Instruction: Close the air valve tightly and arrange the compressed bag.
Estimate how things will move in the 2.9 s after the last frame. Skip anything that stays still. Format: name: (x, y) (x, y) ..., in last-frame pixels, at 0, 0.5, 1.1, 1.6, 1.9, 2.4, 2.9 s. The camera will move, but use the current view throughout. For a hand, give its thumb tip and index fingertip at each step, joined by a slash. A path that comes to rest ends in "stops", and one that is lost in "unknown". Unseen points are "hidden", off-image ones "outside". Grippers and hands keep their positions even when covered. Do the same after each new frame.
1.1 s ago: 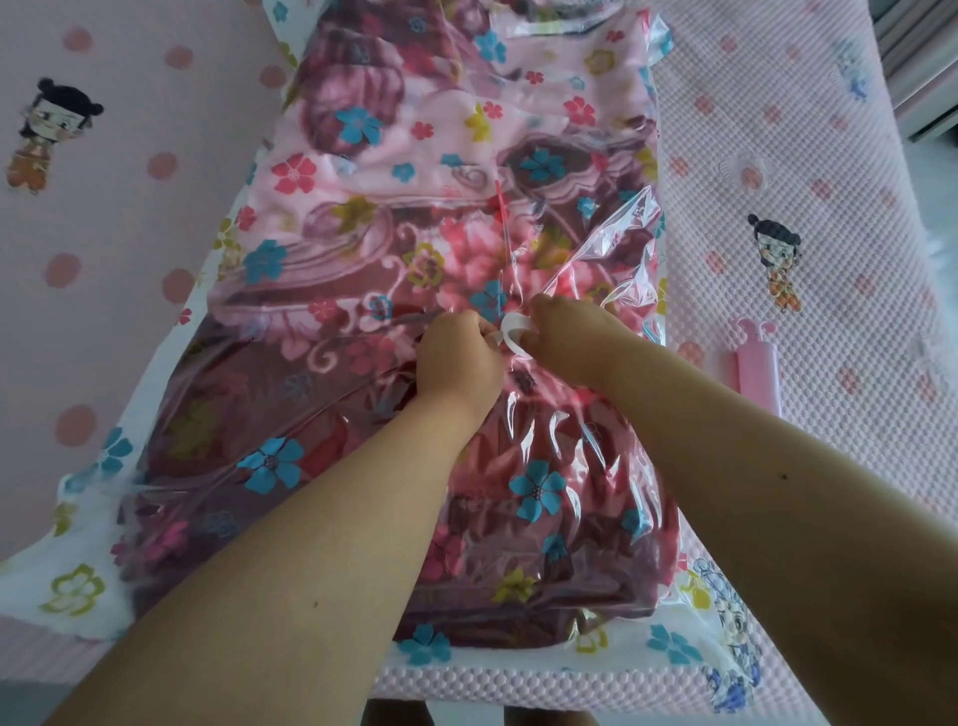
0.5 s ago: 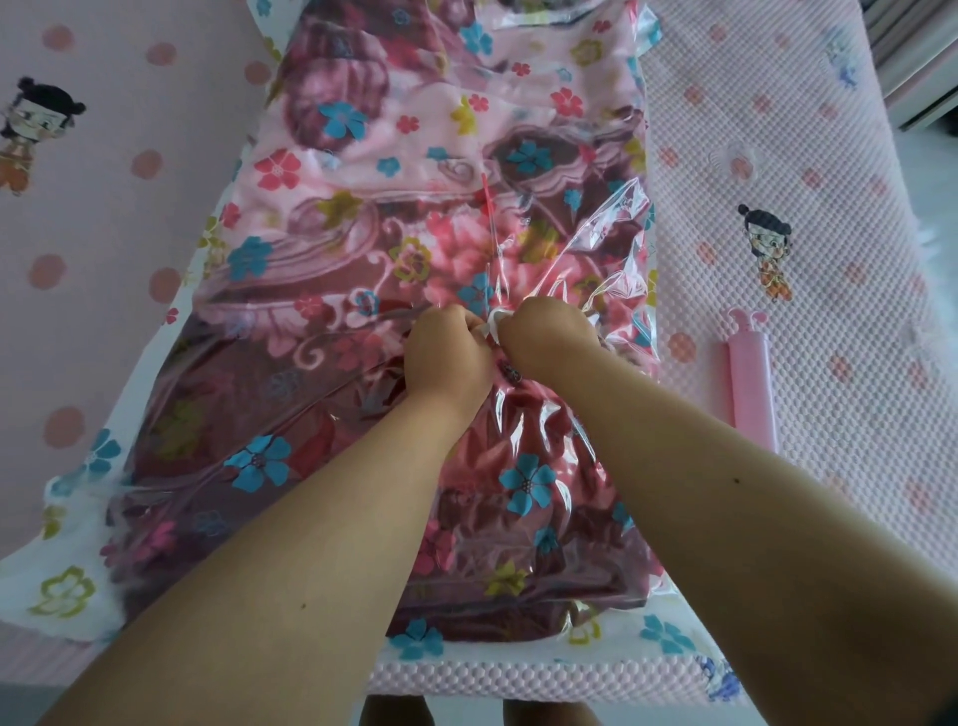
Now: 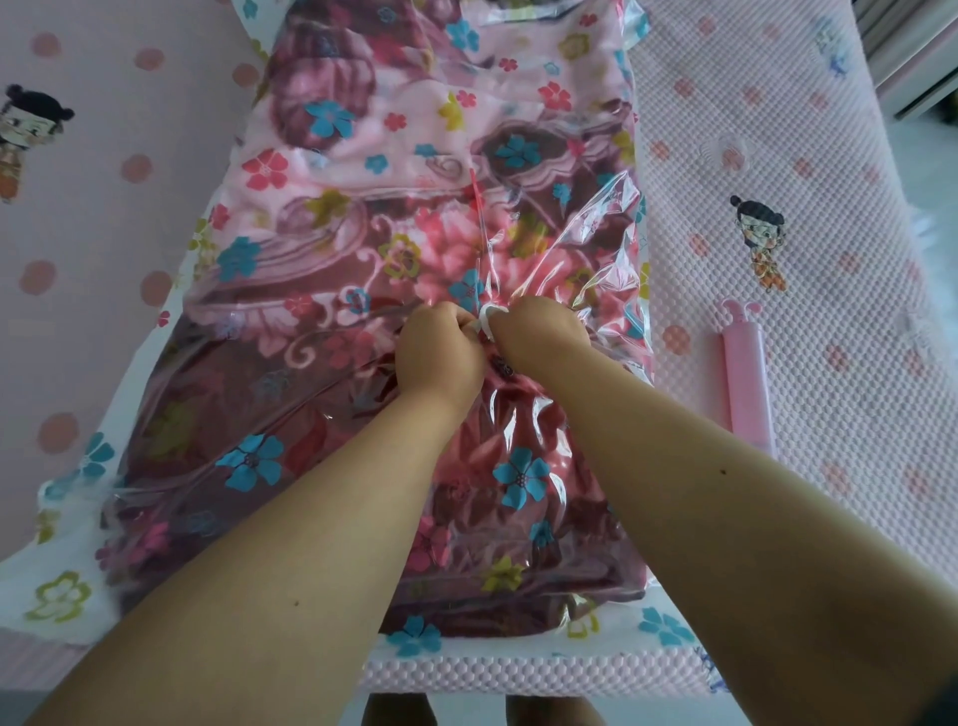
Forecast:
floral vacuum bag with blanket: (419, 287) (423, 294) (366, 292) (257, 292) (77, 283) outside outside
left hand: (461, 318)/(468, 326) (362, 324)/(291, 270) (253, 327)/(179, 269) (116, 358)/(37, 317) outside outside outside
right hand: (506, 322)/(510, 344) (582, 310)/(621, 326) (475, 321)/(533, 311) (345, 308)/(408, 274) (198, 309)/(247, 260) outside outside/(105, 197)

